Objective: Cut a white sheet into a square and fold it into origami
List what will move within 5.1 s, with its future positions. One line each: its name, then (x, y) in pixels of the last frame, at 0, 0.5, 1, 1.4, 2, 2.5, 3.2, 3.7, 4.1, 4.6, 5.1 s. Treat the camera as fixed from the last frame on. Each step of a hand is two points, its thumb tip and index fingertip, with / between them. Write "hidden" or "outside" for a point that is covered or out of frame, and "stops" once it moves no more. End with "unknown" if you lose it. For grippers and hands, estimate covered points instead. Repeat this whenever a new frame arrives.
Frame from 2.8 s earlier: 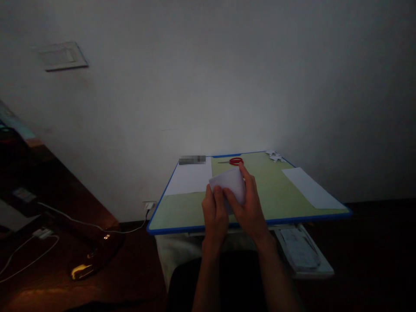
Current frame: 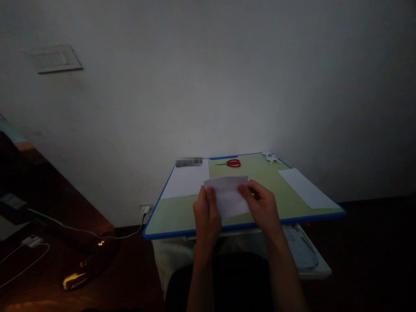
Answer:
folded white paper square: (228, 197) (227, 195) (227, 196) (237, 201) (236, 203) (237, 203) (233, 202) (232, 217) (234, 217) (239, 219) (256, 211)
left hand: (211, 186)/(217, 197) (210, 187)/(215, 198) (211, 187)/(214, 199) (221, 191)/(225, 200) (221, 193)/(224, 204) (222, 194)/(224, 203) (217, 191)/(220, 201) (226, 201)/(225, 204) (227, 203)/(228, 204) (226, 208)/(233, 208) (202, 201)/(206, 202)
right hand: (238, 186)/(241, 197) (240, 186)/(241, 197) (248, 182)/(244, 194) (252, 179)/(253, 196) (255, 179)/(253, 194) (253, 180)/(253, 192) (247, 181)/(247, 194) (234, 198)/(235, 205) (232, 202)/(232, 203) (236, 205)/(235, 206) (256, 196)/(255, 199)

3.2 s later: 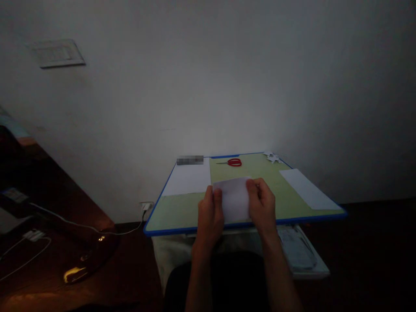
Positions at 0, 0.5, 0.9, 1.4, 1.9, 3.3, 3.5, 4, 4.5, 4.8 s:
folded white paper square: (233, 200) (232, 215) (234, 216) (239, 217) (257, 210) (228, 222) (225, 224) (217, 218) (232, 198) (235, 202)
left hand: (218, 189)/(221, 199) (227, 199)/(225, 203) (227, 201)/(228, 202) (226, 206)/(233, 207) (203, 199)/(206, 200) (224, 209)/(225, 213) (220, 208)/(221, 212) (206, 202)/(205, 204) (218, 190)/(215, 191) (217, 193)/(219, 196)
right hand: (248, 180)/(248, 193) (235, 196)/(235, 204) (233, 200)/(232, 201) (237, 203)/(235, 205) (257, 195)/(256, 198) (247, 205)/(247, 212) (249, 204)/(248, 210) (263, 192)/(262, 196) (237, 190)/(237, 185) (239, 189)/(241, 196)

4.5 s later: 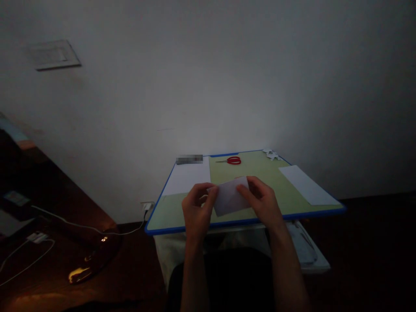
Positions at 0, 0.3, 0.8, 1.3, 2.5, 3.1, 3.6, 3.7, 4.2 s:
folded white paper square: (232, 196) (235, 200) (231, 201) (232, 211) (221, 195) (221, 192) (227, 194) (228, 194) (228, 199)
left hand: (217, 189)/(215, 189) (216, 192)/(218, 194) (210, 191)/(211, 197) (225, 197)/(225, 199) (205, 184)/(204, 183) (210, 184)/(204, 182) (215, 186)/(218, 192) (215, 186)/(218, 191) (216, 187)/(215, 183)
right hand: (236, 188)/(237, 183) (238, 187)/(241, 193) (238, 186)/(239, 196) (232, 193)/(230, 195) (239, 187)/(232, 179) (236, 185)/(236, 194) (236, 183)/(237, 188) (236, 183)/(238, 187) (237, 185)/(240, 192)

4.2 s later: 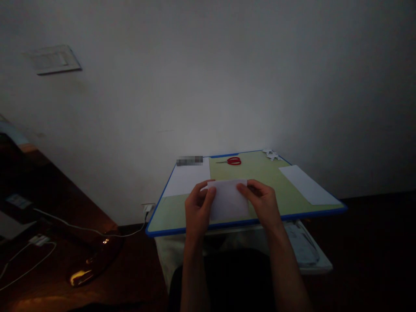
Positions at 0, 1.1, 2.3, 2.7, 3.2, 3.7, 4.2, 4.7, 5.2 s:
folded white paper square: (228, 199) (234, 204) (240, 209) (242, 209) (240, 211) (237, 216) (242, 211) stops
left hand: (216, 188)/(215, 184) (219, 196)/(218, 194) (227, 209)/(221, 209) (227, 204)/(219, 208) (233, 205)/(227, 191) (235, 205)/(235, 207) (230, 206)/(228, 209) (228, 202)/(225, 205) (227, 202)/(225, 204)
right hand: (237, 186)/(240, 192) (240, 185)/(242, 195) (243, 193)/(242, 199) (246, 191)/(245, 197) (247, 192)/(246, 198) (244, 195)/(242, 201) (250, 191)/(249, 195) (249, 190)/(248, 195) (250, 188)/(253, 199)

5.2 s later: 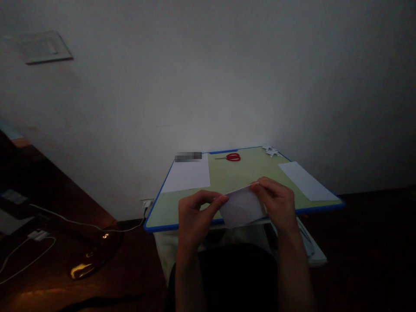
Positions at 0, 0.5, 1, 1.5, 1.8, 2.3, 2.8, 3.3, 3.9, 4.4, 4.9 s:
folded white paper square: (241, 206) (243, 204) (241, 204) (246, 201) (245, 201) (241, 200) (239, 197) (237, 198) (241, 193) (246, 196) (240, 198)
left hand: (226, 197)/(223, 200) (226, 196)/(224, 196) (223, 194)/(220, 198) (224, 195)/(223, 191) (223, 195)/(223, 195) (215, 185)/(217, 188) (217, 184)/(216, 187) (215, 183)/(215, 185) (222, 185)/(224, 197) (220, 184)/(224, 194) (220, 185)/(221, 192)
right hand: (250, 184)/(252, 195) (251, 183)/(250, 190) (252, 184)/(249, 189) (260, 180)/(256, 186) (260, 180)/(256, 187) (254, 178)/(251, 184) (253, 177)/(250, 182) (252, 177)/(248, 181) (259, 174)/(255, 178) (262, 174)/(259, 180) (255, 176)/(252, 183)

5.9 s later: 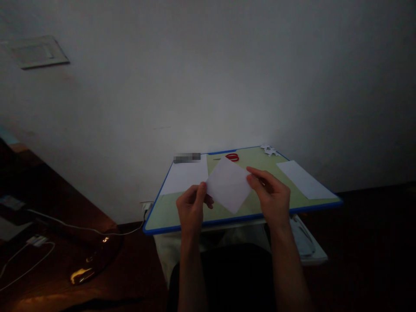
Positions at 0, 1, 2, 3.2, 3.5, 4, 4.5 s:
folded white paper square: (229, 185) (222, 158) (232, 174) (226, 170) (226, 177) (229, 199) (230, 199)
left hand: (206, 183)/(210, 194) (227, 184)/(227, 188) (247, 195)/(244, 195) (239, 191)/(238, 199) (226, 192)/(227, 187) (213, 190)/(213, 189) (211, 191)/(211, 190)
right hand: (248, 177)/(246, 170) (227, 182)/(229, 184) (249, 178)/(251, 184) (250, 171)/(254, 165) (242, 176)/(242, 178) (240, 182)/(241, 181) (245, 180)/(244, 179)

